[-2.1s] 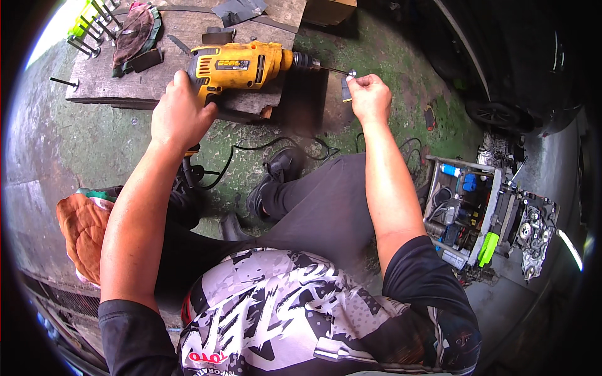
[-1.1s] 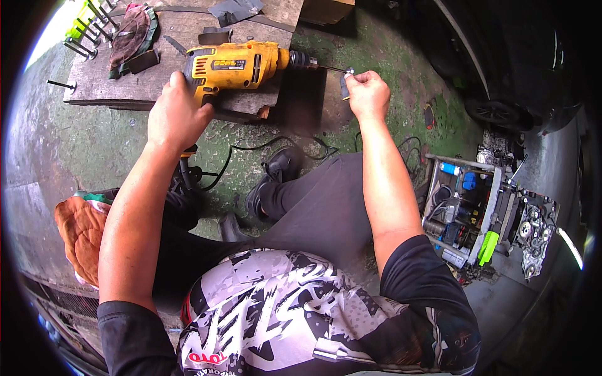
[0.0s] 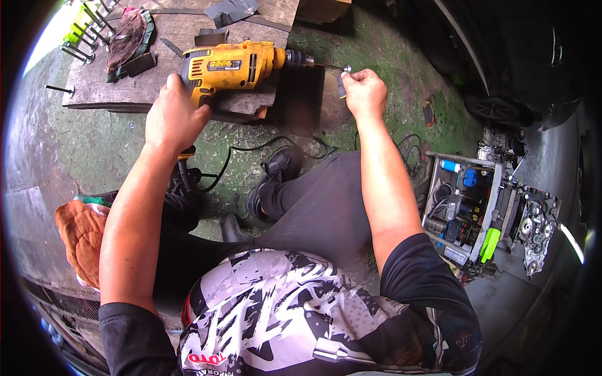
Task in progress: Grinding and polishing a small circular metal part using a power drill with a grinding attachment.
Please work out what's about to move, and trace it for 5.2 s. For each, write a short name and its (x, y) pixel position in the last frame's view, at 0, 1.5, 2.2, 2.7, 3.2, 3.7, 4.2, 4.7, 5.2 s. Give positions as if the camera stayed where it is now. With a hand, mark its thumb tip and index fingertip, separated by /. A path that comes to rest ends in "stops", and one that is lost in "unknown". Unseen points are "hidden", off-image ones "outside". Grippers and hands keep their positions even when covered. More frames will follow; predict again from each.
small gray piece of sandpaper: (341, 86) (342, 86) (368, 78) (379, 79) (359, 82) (342, 90) (342, 85) (342, 93) (343, 100)
right hand: (345, 75)/(353, 82) (343, 75)/(352, 78) (373, 70)/(378, 74) (383, 73)/(382, 72) (360, 82)/(365, 80) (345, 84)/(352, 87) (345, 80)/(351, 85) (344, 80)/(350, 85) (344, 95)/(351, 97)

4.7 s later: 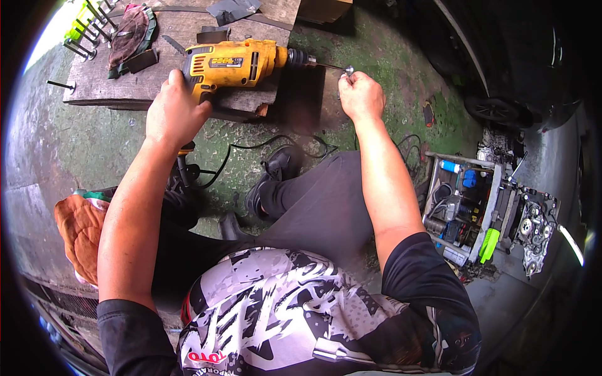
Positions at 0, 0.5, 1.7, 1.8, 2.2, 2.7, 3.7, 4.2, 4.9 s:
left hand: (202, 102)/(180, 88) (206, 105)/(182, 89) (210, 108)/(178, 66) (204, 106)/(175, 64) (207, 105)/(183, 62) stops
right hand: (345, 79)/(351, 84) (345, 94)/(352, 96) (347, 76)/(357, 82) (344, 77)/(353, 82) (350, 80)/(357, 84) (348, 80)/(355, 85) (351, 72)/(353, 76) (351, 85)/(359, 88) (348, 83)/(356, 88)

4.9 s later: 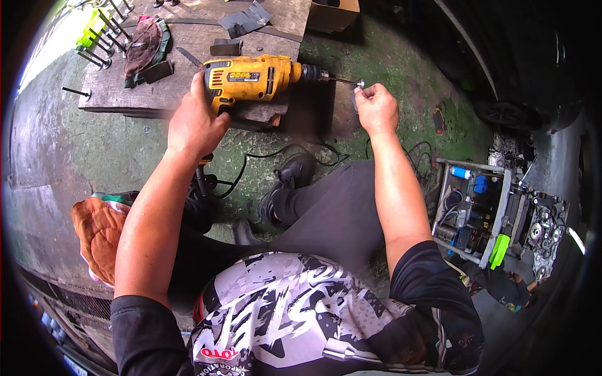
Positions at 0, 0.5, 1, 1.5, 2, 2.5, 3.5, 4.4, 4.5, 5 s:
small gray piece of sandpaper: (357, 100) (357, 100) (355, 99) (355, 99) (357, 97) (376, 100) (366, 89) stops
right hand: (358, 92)/(365, 97) (359, 92)/(365, 96) (359, 90)/(366, 96) (359, 90)/(367, 96) (361, 88)/(369, 94) (377, 91)/(379, 89) (363, 83)/(370, 79) stops

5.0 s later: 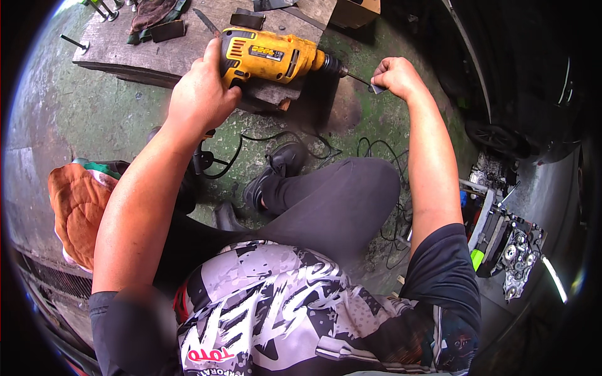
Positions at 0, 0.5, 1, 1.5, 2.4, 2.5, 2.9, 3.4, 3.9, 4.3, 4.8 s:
yellow power drill with metal valve in its chuck: (269, 56) (269, 56) (270, 56) (271, 56) (272, 56) (269, 57) (265, 57) (257, 56) (259, 53) stops
small gray piece of sandpaper: (378, 88) (379, 85) (382, 85) (381, 85) (389, 81) (387, 83) (379, 92) (360, 86) stops
right hand: (375, 82)/(377, 79) (379, 78)/(382, 75) (376, 80)/(380, 75) (377, 80)/(380, 74) (383, 79)/(384, 76) (382, 79)/(383, 76) (376, 82)/(377, 81) (367, 86)/(365, 85) (366, 87)/(365, 83) stops

